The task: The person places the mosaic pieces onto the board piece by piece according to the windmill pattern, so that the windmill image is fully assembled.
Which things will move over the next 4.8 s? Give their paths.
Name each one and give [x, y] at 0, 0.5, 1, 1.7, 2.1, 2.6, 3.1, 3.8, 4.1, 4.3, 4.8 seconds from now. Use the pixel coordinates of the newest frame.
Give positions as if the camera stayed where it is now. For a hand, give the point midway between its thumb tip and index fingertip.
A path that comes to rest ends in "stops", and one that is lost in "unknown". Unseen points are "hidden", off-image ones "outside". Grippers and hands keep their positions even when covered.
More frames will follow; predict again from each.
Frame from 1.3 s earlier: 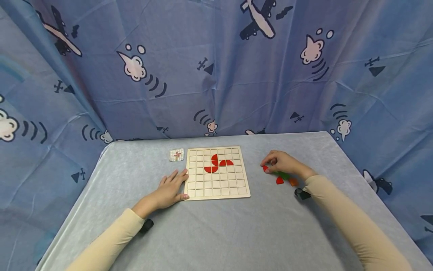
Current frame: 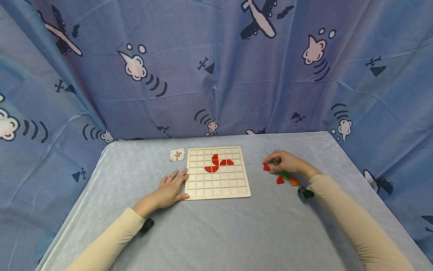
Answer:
red quarter-circle mosaic piece: [267, 168] [266, 167] [256, 167] [235, 167] [228, 169] [225, 169] stops
right hand: [273, 168] [272, 167] [262, 166] [241, 166] [234, 167] [230, 167] stops

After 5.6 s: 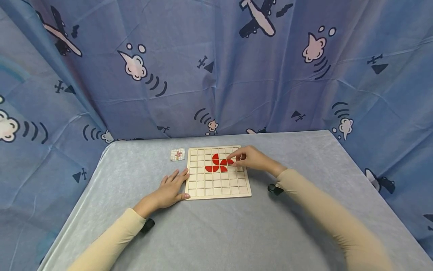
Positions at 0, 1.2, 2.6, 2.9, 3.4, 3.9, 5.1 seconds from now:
red quarter-circle mosaic piece: hidden [281, 180] [281, 180] [277, 183] [277, 186] [276, 186] [274, 186]
right hand: [237, 162] [289, 180] [289, 180] [286, 182] [286, 186] [285, 185] [279, 188]

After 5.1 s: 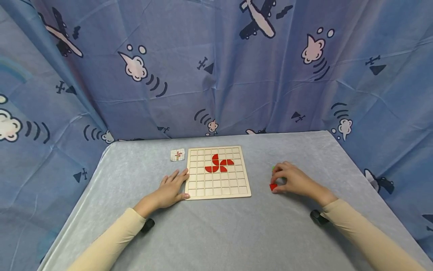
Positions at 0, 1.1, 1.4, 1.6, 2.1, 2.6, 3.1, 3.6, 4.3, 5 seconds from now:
red quarter-circle mosaic piece: [273, 187] [232, 174] [227, 174] stops
right hand: [279, 189] [238, 176] [232, 177] [230, 177] [229, 176] [229, 176] [232, 174] [233, 173] [249, 163] [285, 158]

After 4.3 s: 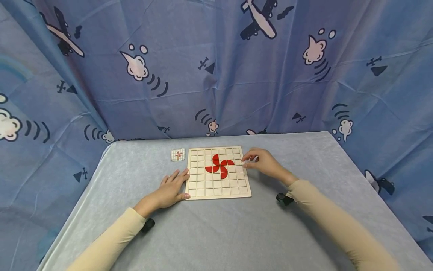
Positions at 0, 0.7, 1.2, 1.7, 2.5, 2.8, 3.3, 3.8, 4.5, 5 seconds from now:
green square mosaic piece: [277, 171] [277, 171] [277, 171] [277, 170] [276, 170] [276, 170] [276, 170] [277, 169] [265, 168] [247, 169]
right hand: [250, 163] [285, 159] [287, 168] [286, 171] [285, 171] [286, 171] [285, 171] [286, 171] [274, 168] [256, 169]

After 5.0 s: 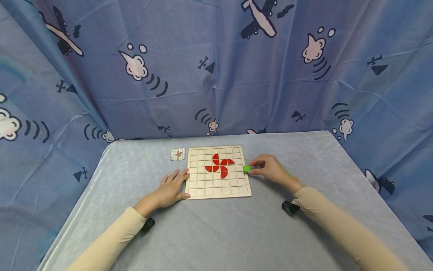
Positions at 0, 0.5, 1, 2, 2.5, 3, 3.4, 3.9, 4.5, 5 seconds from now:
green square mosaic piece: [247, 169] [228, 171] [219, 173] stops
right hand: [256, 169] [237, 171] [228, 174] [226, 176] [226, 176] [226, 176] [226, 175] [226, 176] [230, 173] [254, 171]

